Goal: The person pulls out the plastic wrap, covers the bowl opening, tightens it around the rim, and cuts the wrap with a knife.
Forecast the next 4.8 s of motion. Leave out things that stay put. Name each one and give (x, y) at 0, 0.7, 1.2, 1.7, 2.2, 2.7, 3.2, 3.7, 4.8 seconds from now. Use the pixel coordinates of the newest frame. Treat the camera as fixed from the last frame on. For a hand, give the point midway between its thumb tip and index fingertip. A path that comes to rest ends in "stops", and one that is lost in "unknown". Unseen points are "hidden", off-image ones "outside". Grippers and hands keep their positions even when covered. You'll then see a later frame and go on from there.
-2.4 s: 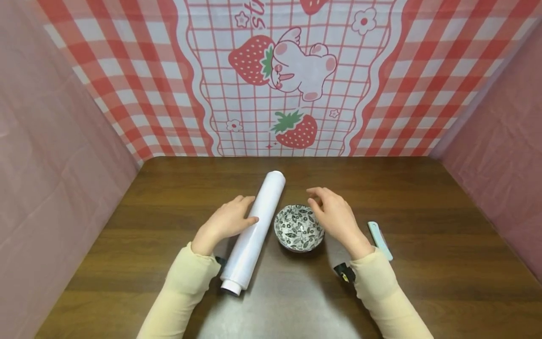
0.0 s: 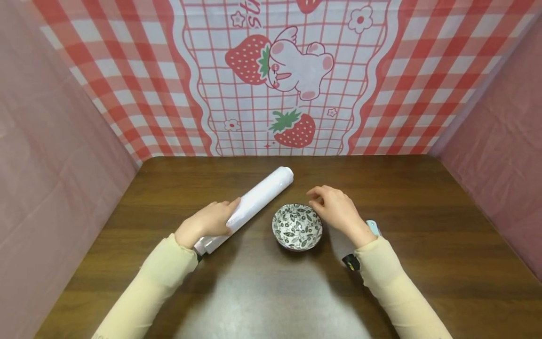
roll of plastic wrap: (246, 208) (262, 199) (266, 198) (270, 197) (280, 194) (286, 193) (290, 193) stops
left hand: (241, 215) (251, 203) (253, 199) (259, 196) (264, 192) (270, 191) (276, 190) stops
right hand: (313, 199) (316, 192) (308, 193) (313, 195) (316, 196) (323, 196) (329, 194) (335, 188) (335, 177)

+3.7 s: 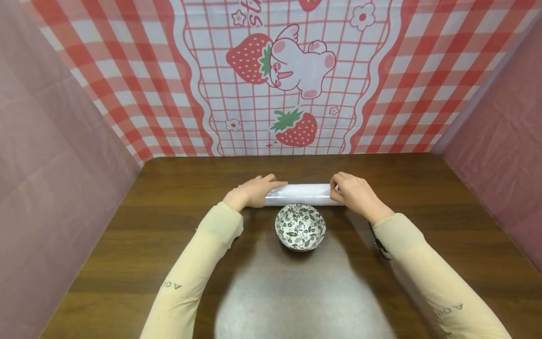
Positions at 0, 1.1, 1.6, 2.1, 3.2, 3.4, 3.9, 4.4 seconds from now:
left hand: (282, 190) (278, 190) (278, 181) (279, 179) (260, 185) (260, 183) (260, 176) (260, 171)
right hand: (338, 188) (337, 177) (337, 176) (335, 175) (337, 182) (338, 182) (340, 178) (342, 172)

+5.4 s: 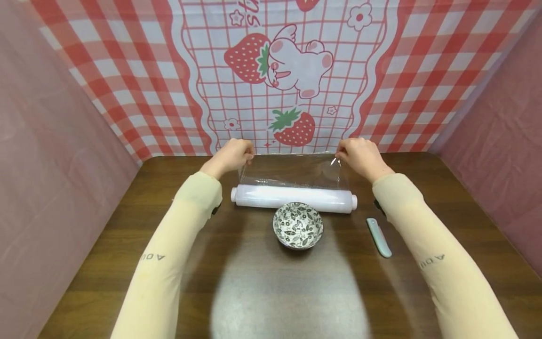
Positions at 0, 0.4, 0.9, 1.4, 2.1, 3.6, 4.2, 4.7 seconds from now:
left hand: (259, 157) (259, 153) (259, 146) (257, 141) (258, 135) (257, 140) (256, 163) (256, 188)
right hand: (342, 155) (343, 148) (345, 140) (344, 134) (345, 130) (356, 137) (366, 167) (368, 197)

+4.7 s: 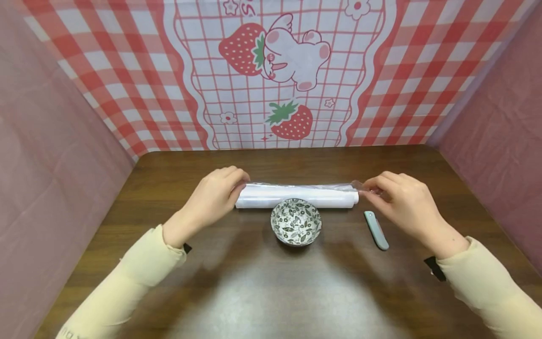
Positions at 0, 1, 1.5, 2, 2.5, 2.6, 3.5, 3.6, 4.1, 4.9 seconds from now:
left hand: (252, 183) (249, 219) (250, 231) (250, 238) (251, 243) (251, 243) (258, 240) (259, 239) (262, 233) (272, 228)
right hand: (366, 191) (361, 229) (359, 240) (356, 246) (356, 250) (355, 250) (349, 243) (348, 242) (345, 232) (328, 231)

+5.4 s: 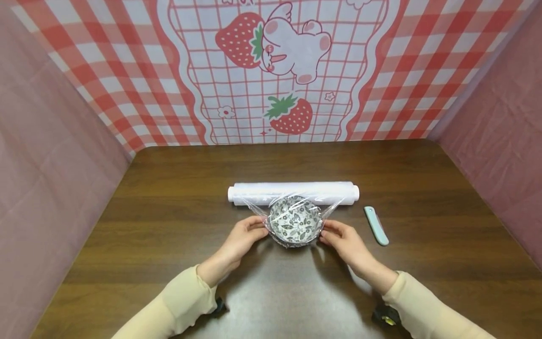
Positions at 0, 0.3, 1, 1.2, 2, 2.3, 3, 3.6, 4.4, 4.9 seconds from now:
left hand: (274, 225) (276, 225) (285, 229) (285, 230) (278, 226) (273, 222) (272, 218) (276, 219) (278, 220) (282, 231)
right hand: (325, 226) (327, 228) (317, 232) (316, 232) (320, 231) (326, 228) (321, 226) (321, 225) (319, 225) (325, 226)

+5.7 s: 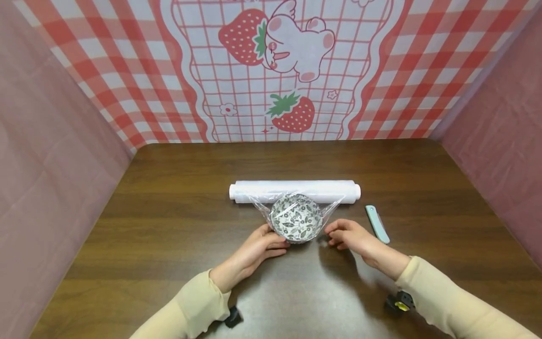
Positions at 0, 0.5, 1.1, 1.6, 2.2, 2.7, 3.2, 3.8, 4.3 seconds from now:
roll of plastic wrap: (295, 190) (295, 190) (295, 190) (295, 191) (295, 191) (298, 192) (307, 194) (318, 200) (320, 207)
left hand: (288, 230) (289, 230) (290, 231) (289, 231) (287, 231) (286, 229) (282, 222) (278, 214) (275, 210)
right hand: (331, 233) (336, 187) (323, 177) (323, 182) (322, 187) (325, 189) (335, 195) (343, 208) (341, 215)

